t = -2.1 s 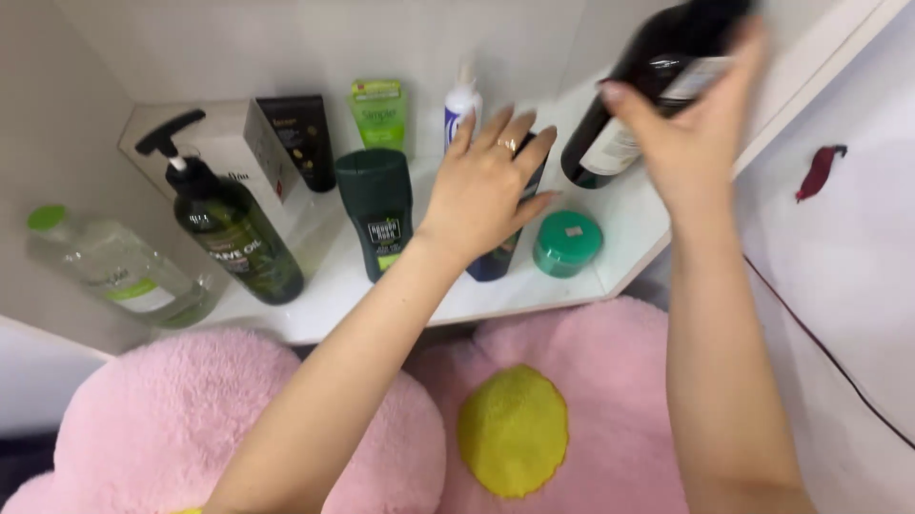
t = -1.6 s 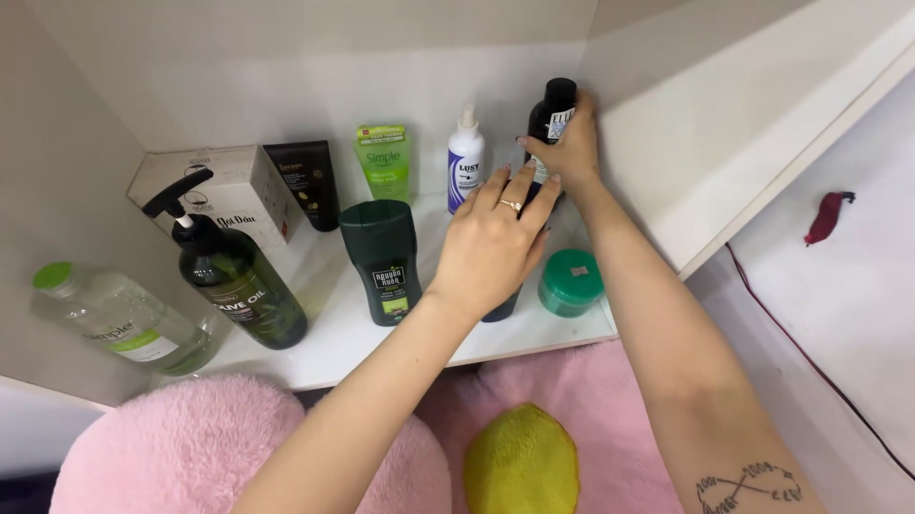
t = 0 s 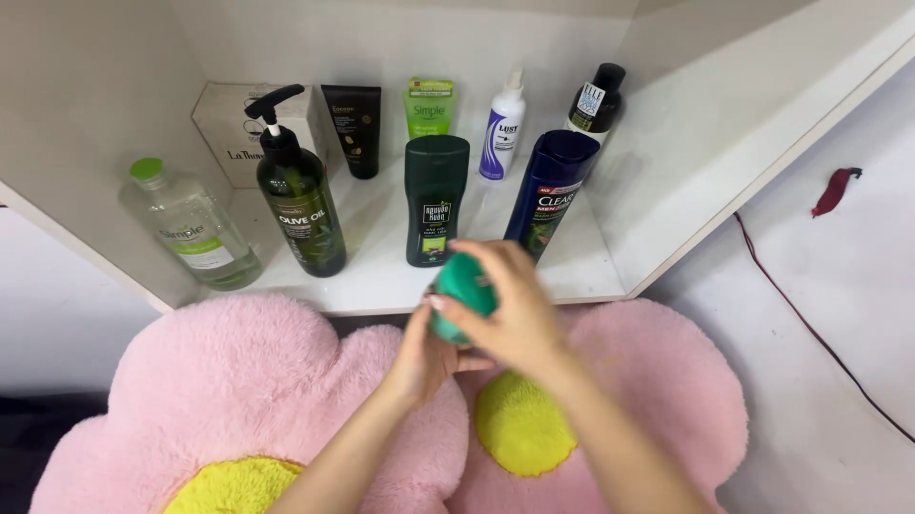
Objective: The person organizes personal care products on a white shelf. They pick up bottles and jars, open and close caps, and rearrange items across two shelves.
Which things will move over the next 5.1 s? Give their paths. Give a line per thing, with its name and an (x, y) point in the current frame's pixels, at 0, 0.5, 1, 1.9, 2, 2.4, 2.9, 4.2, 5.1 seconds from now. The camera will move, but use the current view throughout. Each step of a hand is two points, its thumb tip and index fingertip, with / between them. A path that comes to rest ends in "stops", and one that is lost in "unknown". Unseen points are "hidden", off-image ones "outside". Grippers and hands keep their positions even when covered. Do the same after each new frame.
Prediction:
green cream jar: (455, 306) (434, 320) (435, 324) (430, 315) (430, 316) (432, 314) (422, 312) (433, 313) (478, 372)
green jar lid: (469, 287) (449, 307) (452, 310) (449, 312) (456, 315) (453, 310) (479, 306) (495, 298) (506, 285)
left hand: (421, 284)/(469, 281) (403, 297)/(434, 296) (408, 282)/(447, 307) (429, 312)/(436, 282) (428, 313)/(435, 284) (426, 312)/(433, 282) (384, 293)/(433, 291) (393, 295)/(441, 292) unknown
right hand: (437, 312)/(450, 245) (418, 331)/(423, 290) (424, 341)/(420, 310) (451, 355)/(446, 287) (454, 346)/(455, 278) (452, 354)/(462, 278) (488, 358)/(499, 278) (522, 339)/(505, 257) (531, 309)/(513, 247)

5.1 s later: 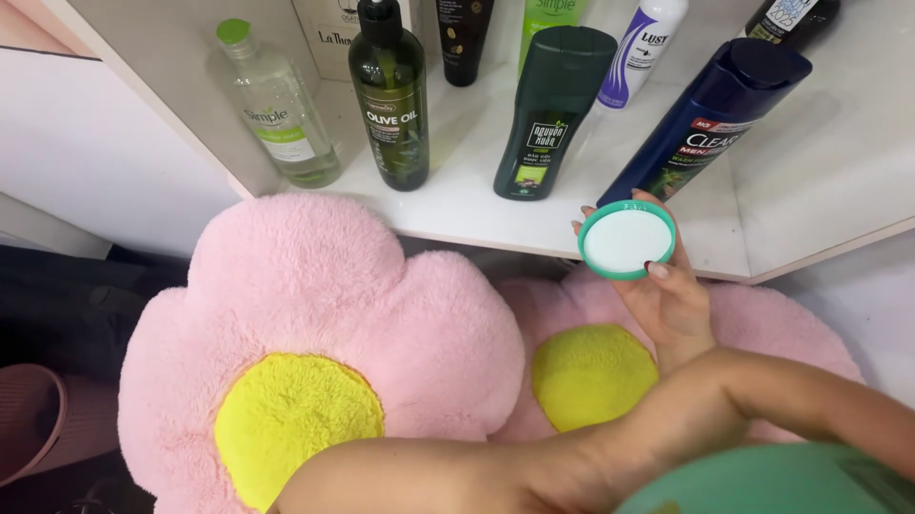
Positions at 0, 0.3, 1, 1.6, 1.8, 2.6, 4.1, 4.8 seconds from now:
green cream jar: (629, 358) (782, 498) (505, 239) (525, 260) (526, 261) (525, 265) (527, 271) (652, 266)
green jar lid: (628, 240) (629, 242) (583, 245) (559, 263) (558, 262) (559, 266) (556, 269) (676, 248)
right hand: (650, 274)/(636, 194) (652, 274)/(637, 195) (574, 282)/(604, 209) (539, 305)/(559, 233) (539, 307)/(554, 233) (547, 307)/(558, 239) (528, 325)/(530, 260) (645, 260)/(656, 204)

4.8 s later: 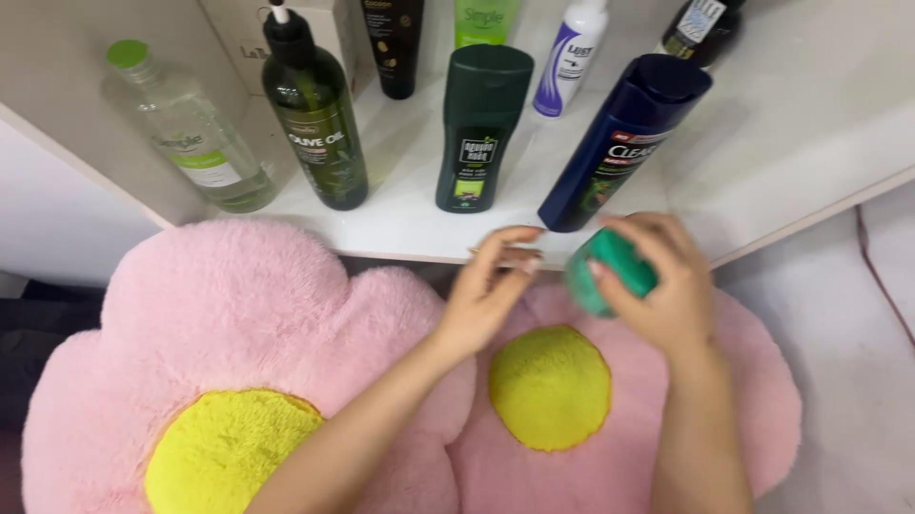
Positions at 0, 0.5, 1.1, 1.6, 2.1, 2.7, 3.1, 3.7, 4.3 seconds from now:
green cream jar: (600, 278) (654, 213) (676, 226) hidden hidden hidden hidden hidden hidden
green jar lid: (622, 260) (669, 199) (705, 210) hidden hidden hidden hidden hidden hidden
left hand: (537, 264)/(537, 225) (459, 242)/(466, 227) (444, 244)/(458, 237) unknown
right hand: (594, 272)/(601, 218) (625, 216)/(657, 171) (645, 237)/(708, 176) unknown

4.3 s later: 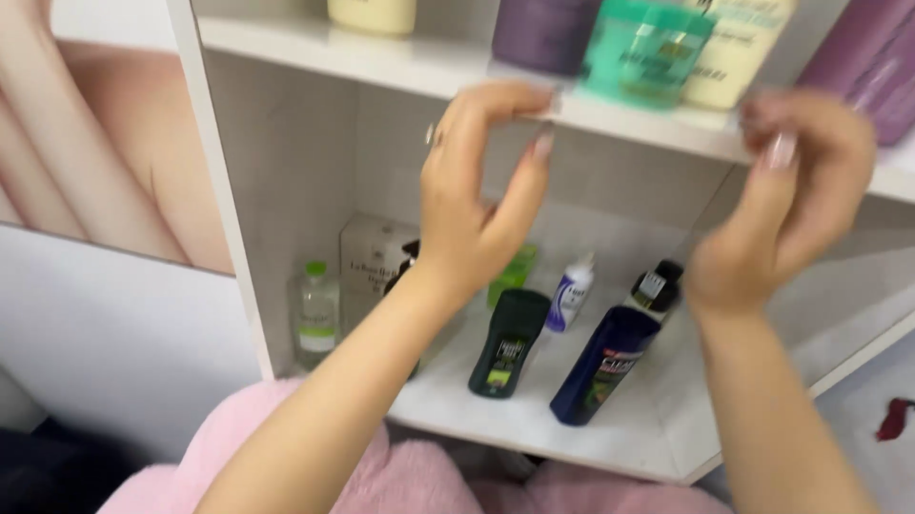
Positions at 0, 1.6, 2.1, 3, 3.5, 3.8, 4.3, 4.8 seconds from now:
black squeeze tube: hidden (515, 263) (512, 479) (496, 498) outside stops
left hand: (540, 151)/(541, 106) (438, 334)/(394, 299) (521, 483)/(514, 467) (471, 469)/(507, 478) (495, 485)/(524, 494) (502, 489)/(524, 500) (511, 498)/(527, 510) (511, 497)/(528, 508)
right hand: (769, 150)/(765, 113) (580, 228)/(577, 240) (590, 511)/(594, 481) outside outside outside outside outside

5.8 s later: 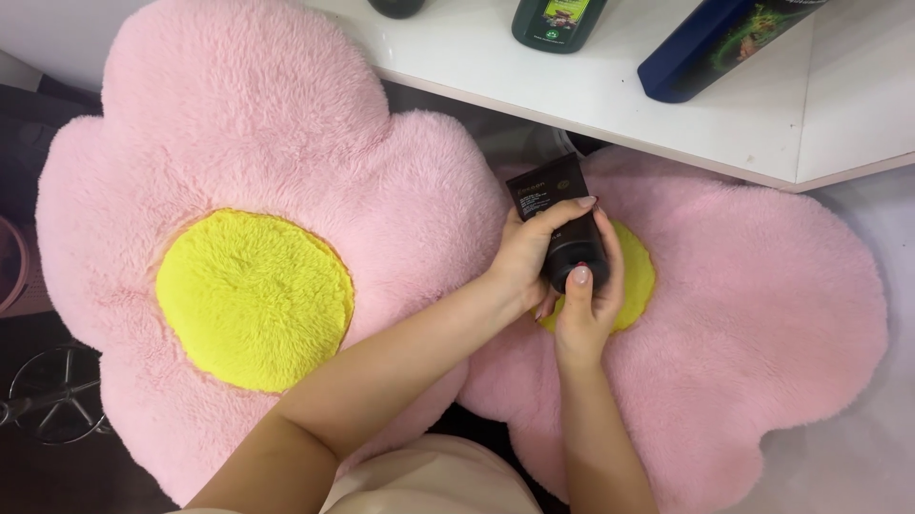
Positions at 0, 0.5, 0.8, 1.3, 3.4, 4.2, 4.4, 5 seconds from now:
black squeeze tube: (560, 221) (650, 204) outside hidden hidden hidden hidden hidden
pink flower cushion: (254, 300) (254, 300) (254, 300) (254, 300) (254, 300) (281, 222) (302, 239) (300, 237)
left hand: (592, 202)/(552, 204) (675, 168)/(654, 156) outside unknown
right hand: (586, 263)/(609, 214) (635, 241)/(669, 192) outside unknown

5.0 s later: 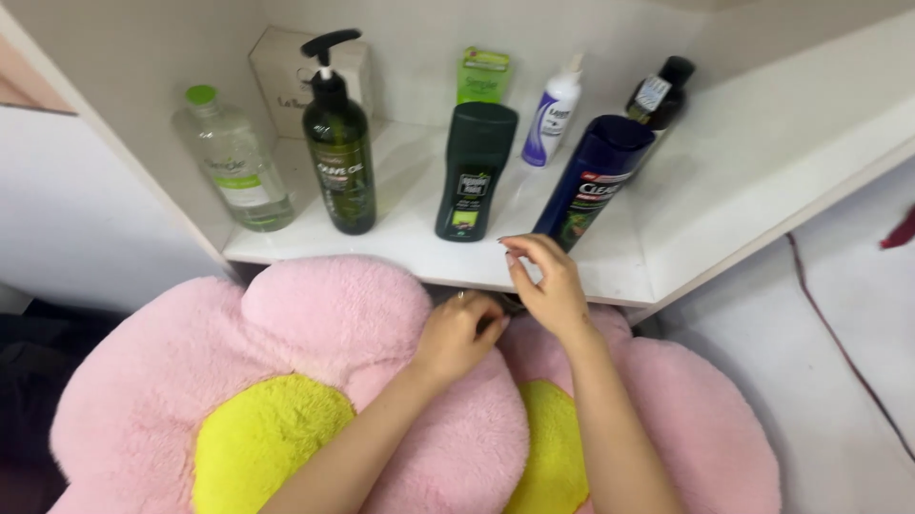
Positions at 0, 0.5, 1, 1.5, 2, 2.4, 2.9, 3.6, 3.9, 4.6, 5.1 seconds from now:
dark green shampoo bottle: (475, 171) (471, 164) (435, 103) (428, 82) (407, 79) stops
white and purple spray bottle: (552, 114) (552, 114) (552, 114) (552, 114) (552, 114) (552, 114) (541, 107) (476, 132) (479, 126) (482, 129) (590, 185)
navy blue Clear shampoo bottle: (592, 186) (592, 186) (592, 186) (592, 186) (592, 186) (592, 186) (592, 186) (595, 171) (587, 118) (567, 91) (566, 93)
left hand: (499, 329)/(496, 321) (469, 220)/(425, 171) (442, 159)/(407, 137) (446, 142)/(382, 99) (428, 126)/(370, 96) (454, 131)/(400, 83) (457, 131)/(440, 94) (494, 180)/(469, 153) (496, 175)/(468, 152) (497, 182)/(464, 150) (569, 248)/(550, 187)
right hand: (511, 260)/(502, 243) (481, 237)/(510, 188) (478, 172)/(506, 141) (448, 125)/(488, 102) (451, 126)/(493, 110) (486, 141)/(521, 123) (509, 136)/(558, 128) (522, 217)/(609, 197) (529, 166)/(579, 149) (514, 155)/(580, 128) (630, 183)/(605, 176)

